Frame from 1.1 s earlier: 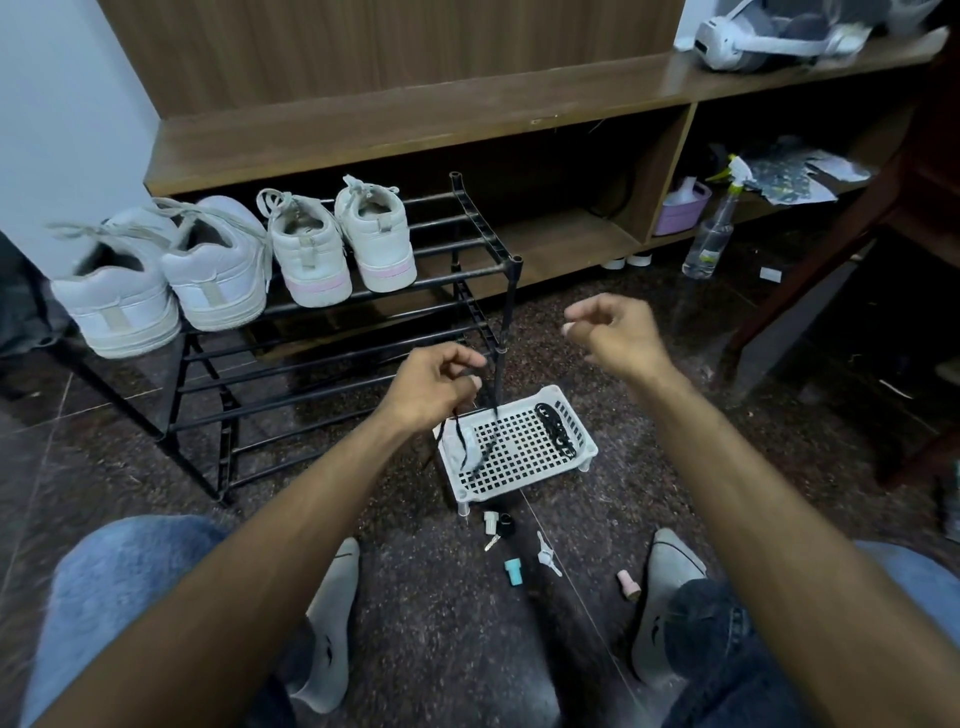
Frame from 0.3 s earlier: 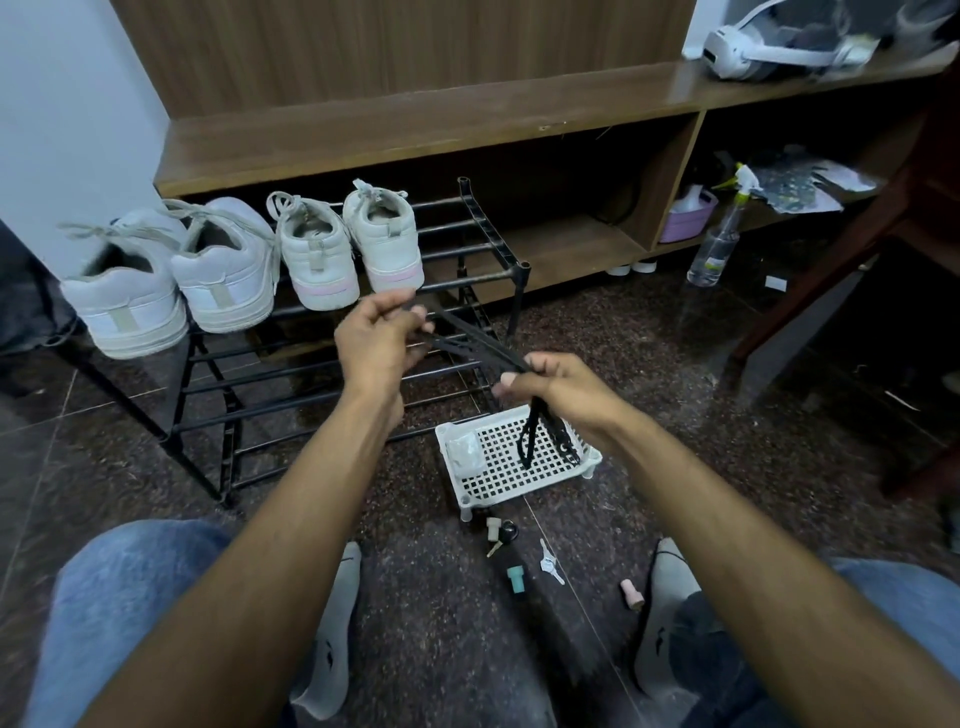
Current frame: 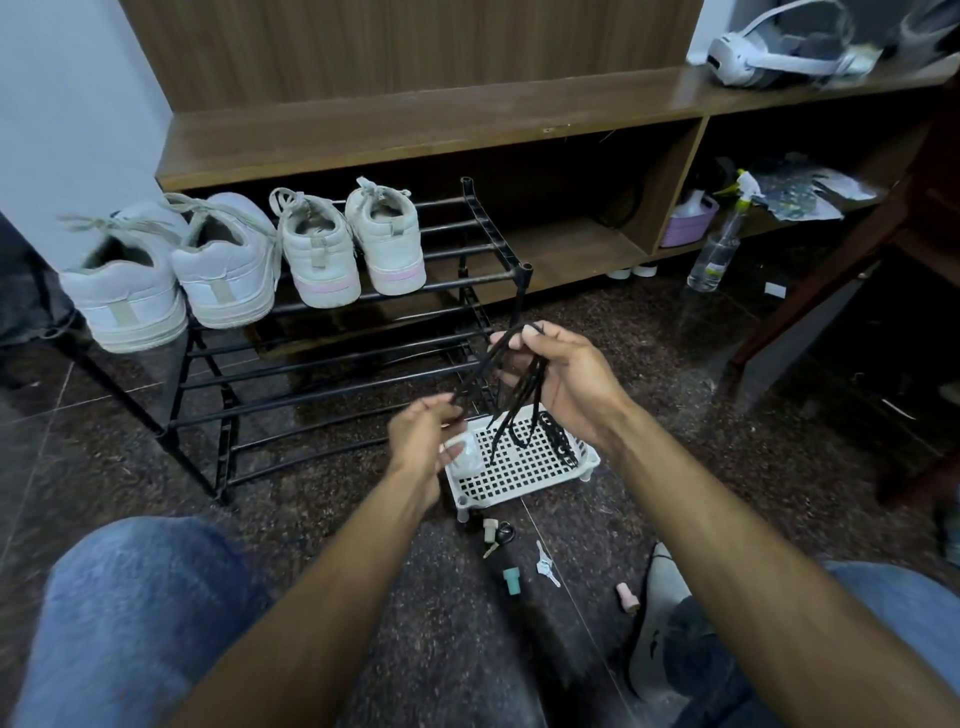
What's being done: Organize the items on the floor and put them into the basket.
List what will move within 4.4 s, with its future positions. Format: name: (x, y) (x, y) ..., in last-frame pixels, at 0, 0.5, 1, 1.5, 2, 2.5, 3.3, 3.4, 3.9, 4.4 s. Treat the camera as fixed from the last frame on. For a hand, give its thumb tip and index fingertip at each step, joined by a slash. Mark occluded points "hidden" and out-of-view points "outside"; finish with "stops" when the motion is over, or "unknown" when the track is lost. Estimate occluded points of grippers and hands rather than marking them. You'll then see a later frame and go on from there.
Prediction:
black shoelace: (523, 383) (545, 407) (550, 437) (523, 445) (521, 434) (529, 450) stops
small teal bottle: (511, 579) (511, 579) (511, 579) (511, 579) (511, 579) (509, 573) (538, 528) (535, 498) (510, 440) (495, 434)
small cream bottle: (490, 530) (490, 530) (490, 530) (490, 530) (490, 530) (490, 530) (493, 535) (495, 521) (488, 437) (487, 439)
left hand: (454, 414)/(457, 398) (522, 446)/(534, 439) (460, 498)/(463, 494) (465, 485)/(449, 475) (459, 482)/(444, 474) (469, 551)/(470, 552) (493, 541)/(487, 536) (495, 530)/(490, 521) (490, 435)/(488, 427) (489, 440)/(484, 426)
right hand: (519, 338)/(512, 345) (564, 333)/(545, 345) (551, 394)/(542, 398) (520, 451)/(526, 440) (524, 439)/(527, 430) (502, 575)/(512, 556) (532, 536)/(539, 516) (528, 507)/(537, 494) (509, 443)/(510, 437) (508, 441)/(507, 424)

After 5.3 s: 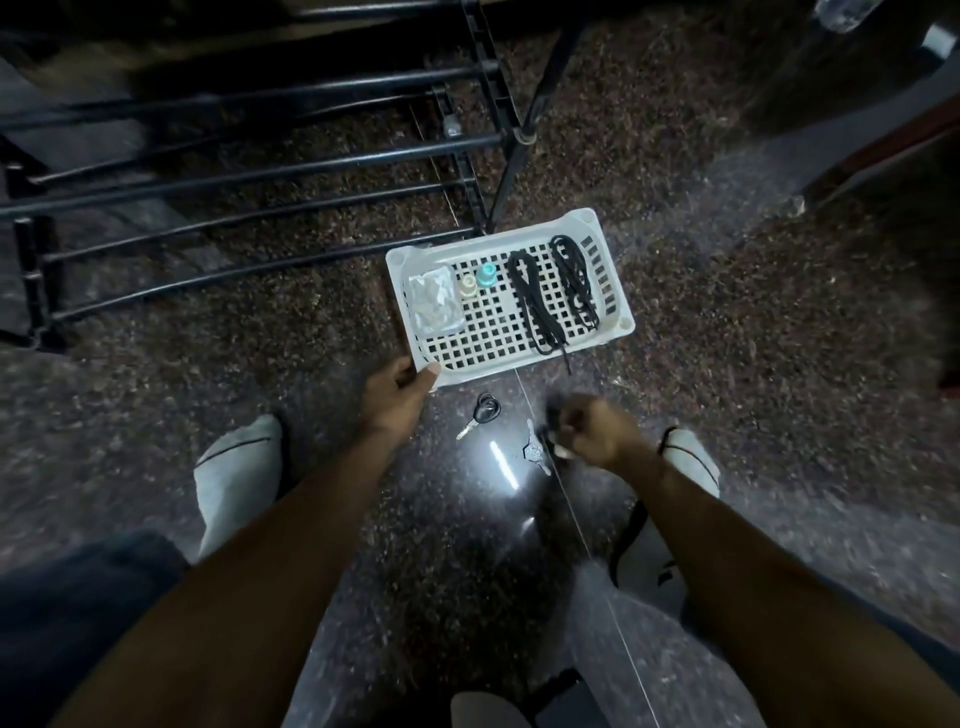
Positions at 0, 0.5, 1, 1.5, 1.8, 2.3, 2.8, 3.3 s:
small pink bottle: (562, 447) (495, 304) stops
black-headed key: (483, 411) (483, 411) (483, 411) (487, 408) (479, 431) (465, 356) (472, 348) (472, 348)
silver keys: (534, 449) (534, 449) (528, 449) (522, 448) (519, 448) (522, 472) (515, 462) (519, 343)
left hand: (434, 366)/(427, 363) (435, 369)/(434, 361) (442, 424)/(441, 430) (482, 415)/(470, 409) (473, 442)/(468, 435) (463, 370)/(455, 361) (436, 376)/(425, 353) (437, 370)/(422, 349)
right hand: (555, 438)/(558, 431) (492, 308)/(494, 276) (512, 432)/(534, 420) (502, 453)/(508, 423) (520, 461)/(518, 442) (522, 486)/(525, 457) (524, 467)/(523, 464) (520, 343)/(518, 337)

